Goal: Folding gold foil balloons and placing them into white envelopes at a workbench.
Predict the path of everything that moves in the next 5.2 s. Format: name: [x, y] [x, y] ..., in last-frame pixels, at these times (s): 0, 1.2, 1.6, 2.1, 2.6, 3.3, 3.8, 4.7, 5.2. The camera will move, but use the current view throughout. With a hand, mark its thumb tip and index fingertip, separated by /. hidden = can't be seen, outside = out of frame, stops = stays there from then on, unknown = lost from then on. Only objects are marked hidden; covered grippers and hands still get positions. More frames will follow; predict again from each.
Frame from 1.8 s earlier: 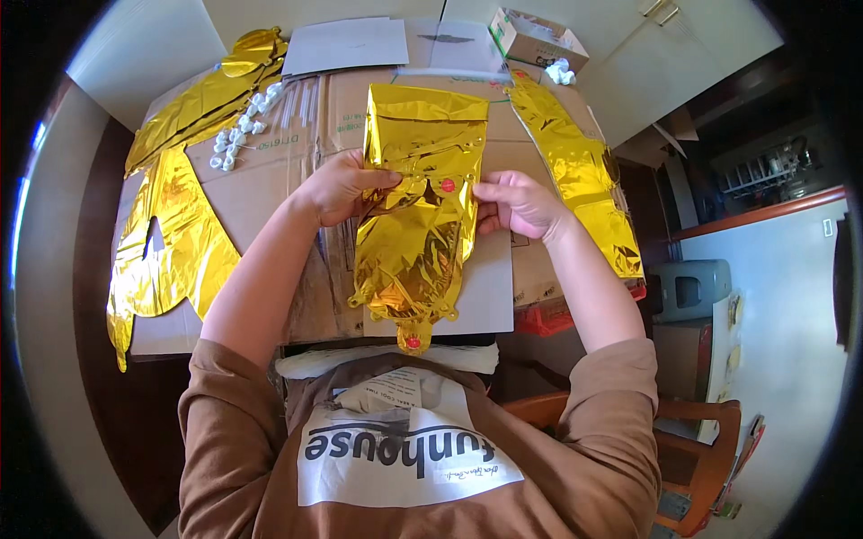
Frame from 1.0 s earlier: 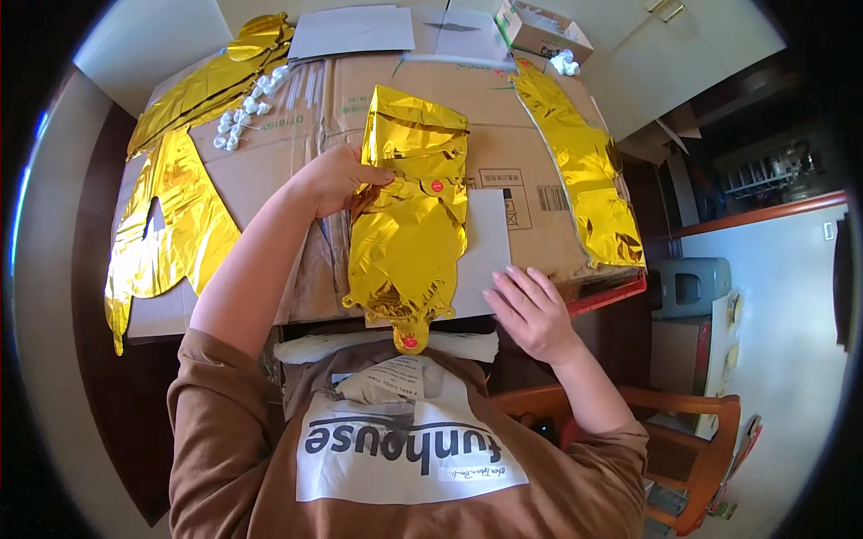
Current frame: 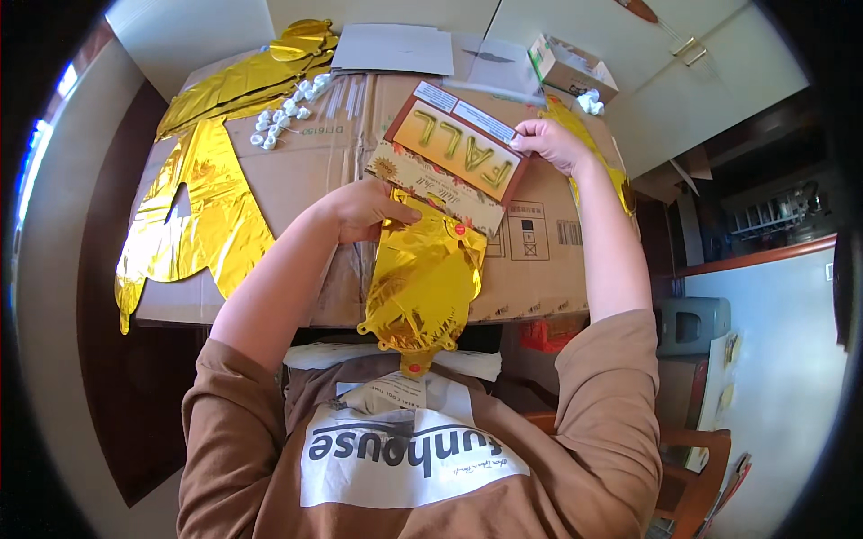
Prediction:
gold foil balloon: [425, 269] [429, 268] [430, 268] [429, 270] [447, 261] [462, 232] [462, 240] [458, 269] [457, 269]
FALL printed card with white back: [449, 158] [463, 144] [471, 144] [466, 155] [468, 147] [469, 278] [469, 286] [461, 302] [458, 302]
left hand: [419, 212]/[424, 206] [399, 190]/[410, 193] [386, 177]/[403, 182] [385, 187]/[384, 158] [402, 181]/[401, 159] [393, 231]/[414, 217] [437, 206]/[452, 171] [473, 253]/[478, 252] [471, 252]/[476, 250]
right hand: [511, 142]/[511, 145] [500, 181]/[493, 155] [505, 186]/[501, 158] [492, 192]/[488, 166] [499, 176]/[495, 151] [519, 239]/[500, 223] [524, 244]/[502, 227] [533, 259]/[520, 240] [519, 296]/[510, 278]

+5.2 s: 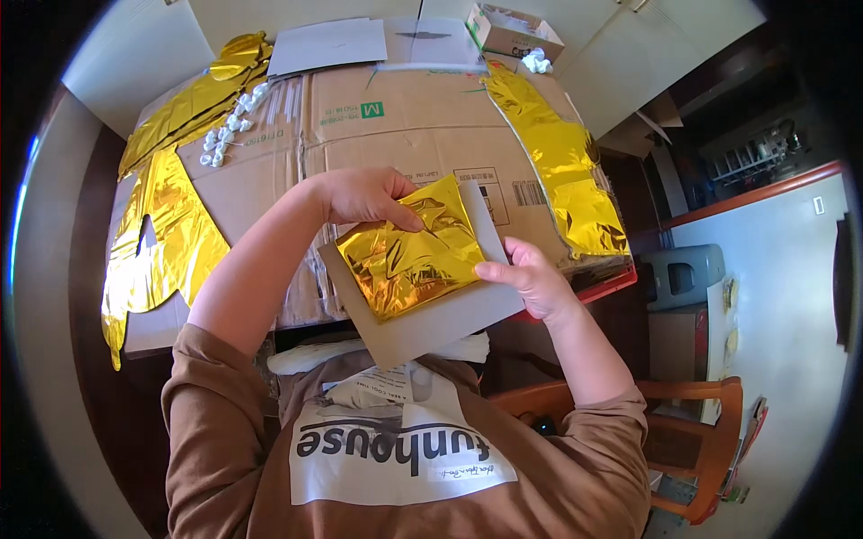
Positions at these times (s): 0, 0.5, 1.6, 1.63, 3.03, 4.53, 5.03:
gold foil balloon: [411, 249] [435, 288] [391, 314] [390, 316] [387, 386] [396, 260] [410, 231]
FALL printed card with white back: [421, 283] [425, 321] [392, 391] [392, 393] [377, 437] [388, 319] [411, 261]
left hand: [421, 229]/[430, 227] [260, 256]/[300, 283] [362, 390]/[369, 354] [362, 392]/[369, 353] [338, 389]/[337, 343] [337, 227]/[332, 217] [401, 238]/[375, 177]
right hand: [479, 266]/[470, 249] [496, 339]/[488, 306] [446, 384]/[441, 359] [447, 382]/[443, 357] [457, 383]/[459, 355] [439, 210]/[443, 209] [441, 190]/[452, 187]

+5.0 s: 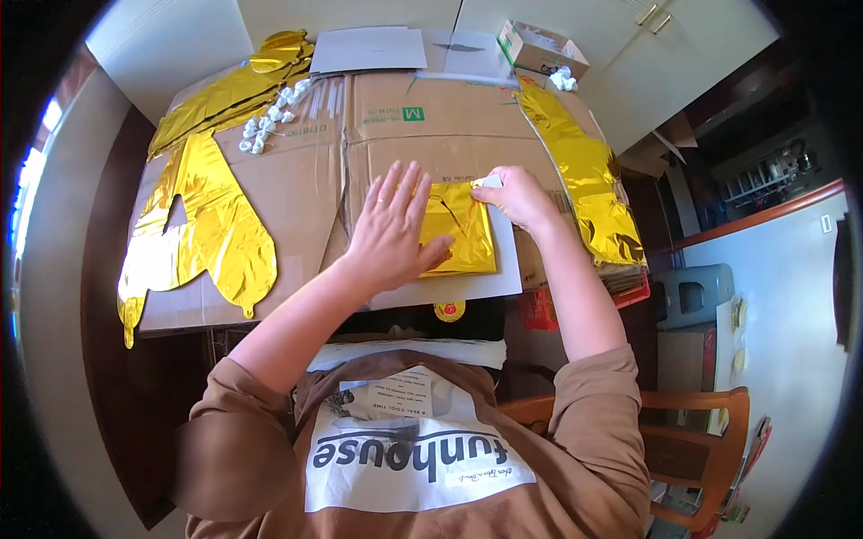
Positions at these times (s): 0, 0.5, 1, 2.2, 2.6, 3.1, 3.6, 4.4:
FALL printed card with white back: [458, 249] [447, 249] [447, 249] [468, 256] [471, 253] [495, 255] [620, 211] [441, 207]
left hand: [439, 235]/[418, 176] [450, 250]/[421, 187] [432, 254]/[397, 189] unknown
right hand: [475, 194]/[485, 193] [455, 216]/[477, 174] [451, 231]/[475, 185] [507, 280]/[501, 296] [515, 273]/[507, 286] [546, 277]/[536, 286] [662, 263]/[656, 256] [509, 257]/[521, 254]

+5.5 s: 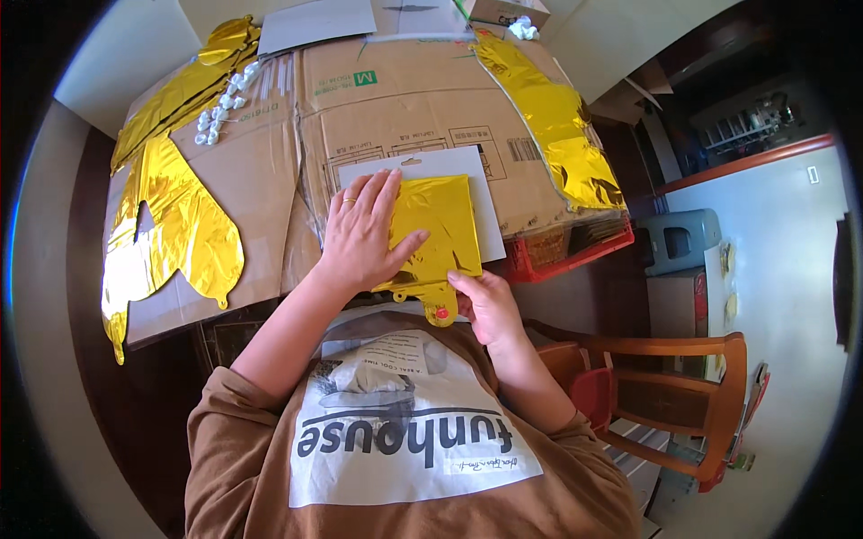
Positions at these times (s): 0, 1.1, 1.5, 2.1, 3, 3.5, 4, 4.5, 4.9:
gold foil balloon: [429, 232] [409, 219] [408, 226] [402, 224] [404, 222] [419, 222] [418, 218] [415, 219] [421, 212]
FALL printed card with white back: [425, 202] [417, 218] [416, 226] [413, 225] [409, 222] [411, 231] stops
left hand: [419, 232]/[393, 169] [362, 222]/[358, 166] [368, 227]/[370, 168] [363, 215]/[368, 168] [347, 191]/[372, 169] [366, 194]/[387, 182] [372, 205]/[390, 182] [377, 226]/[392, 198] [374, 199]/[390, 181]
right hand: [456, 271]/[446, 270] [438, 194]/[445, 153] [421, 214]/[444, 166] [416, 217]/[447, 169] [436, 207]/[456, 163] [462, 279]/[456, 256] [454, 259]/[450, 241] [465, 231]/[463, 206] [443, 292]/[431, 260]

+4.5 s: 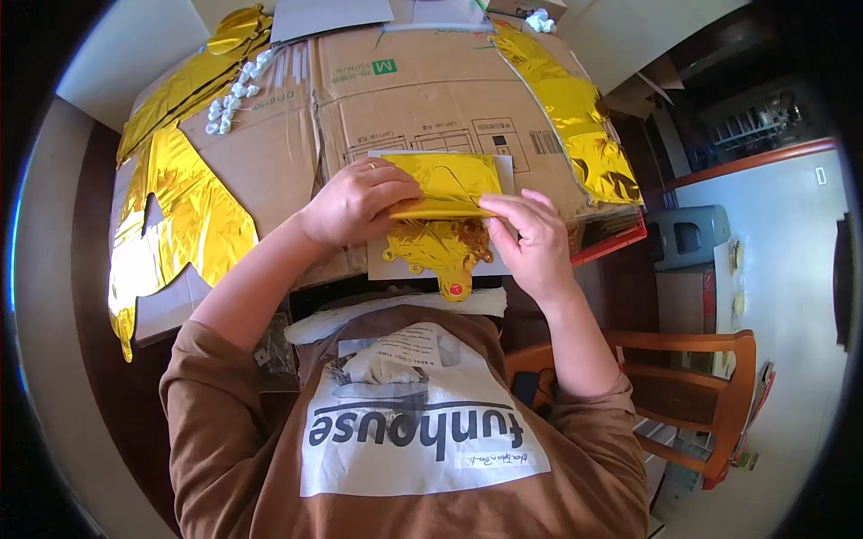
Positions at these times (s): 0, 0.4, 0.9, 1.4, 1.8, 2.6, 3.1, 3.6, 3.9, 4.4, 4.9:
gold foil balloon: [438, 210] [443, 204] [445, 181] [439, 169] [440, 165] [442, 175] [452, 168] [442, 165] [445, 168] [436, 169] [433, 175]
small white ribbon coil: hidden hidden [251, 89] [251, 89] [251, 89] [254, 81] [283, 106] hidden hidden hidden hidden
left hand: [399, 218]/[416, 189] [396, 190]/[413, 171] [396, 168]/[410, 148] [398, 153]/[408, 135] [397, 154]/[410, 135] [417, 180]/[424, 158] [413, 180]/[421, 162] [394, 173]/[409, 154] [393, 177]/[411, 157] [386, 194]/[411, 168] [430, 141]/[418, 124]
right hand: [490, 223]/[490, 199] [465, 285]/[455, 252] [470, 199]/[471, 189] [455, 205]/[465, 185] [429, 217]/[431, 188] [262, 89]/[269, 80] [315, 106]/[327, 101] [457, 192]/[456, 188] [481, 205]/[483, 201] [486, 188]/[473, 162] [479, 197]/[476, 174]

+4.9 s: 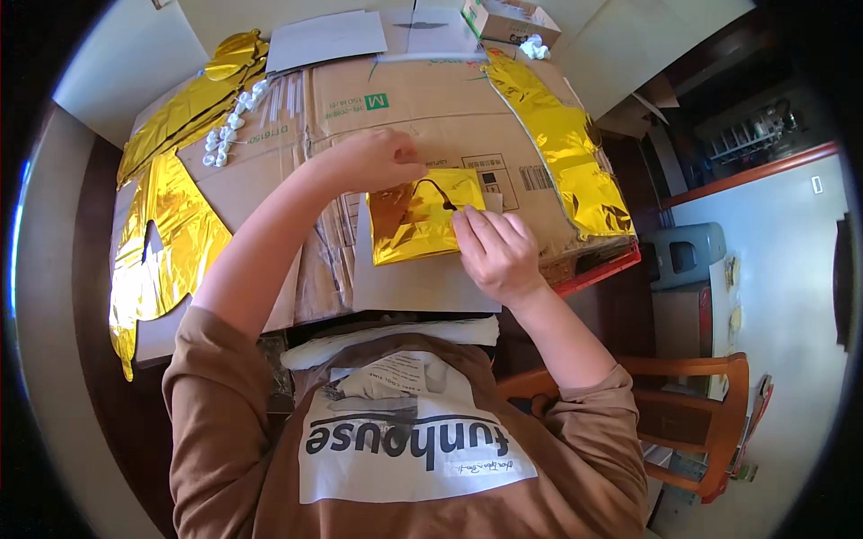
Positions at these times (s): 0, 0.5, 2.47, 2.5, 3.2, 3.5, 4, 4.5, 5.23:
gold foil balloon: [423, 214] [418, 243] [411, 233] stops
FALL printed card with white back: [425, 263] [421, 269] [417, 233] stops
left hand: [420, 180]/[410, 161] [430, 206]/[416, 189] [360, 219]/[367, 196] [359, 220]/[366, 197] [374, 254]/[357, 201] [372, 261]/[348, 193] [337, 227]/[338, 194] [339, 215]/[344, 200] [348, 217]/[341, 213]
right hand: [467, 238]/[464, 216] [451, 275]/[447, 242] [414, 241]/[415, 178] [414, 241]/[415, 178] [390, 260]/[384, 196] [389, 260]/[381, 199] [392, 257]/[383, 198] [402, 231]/[390, 185] unknown

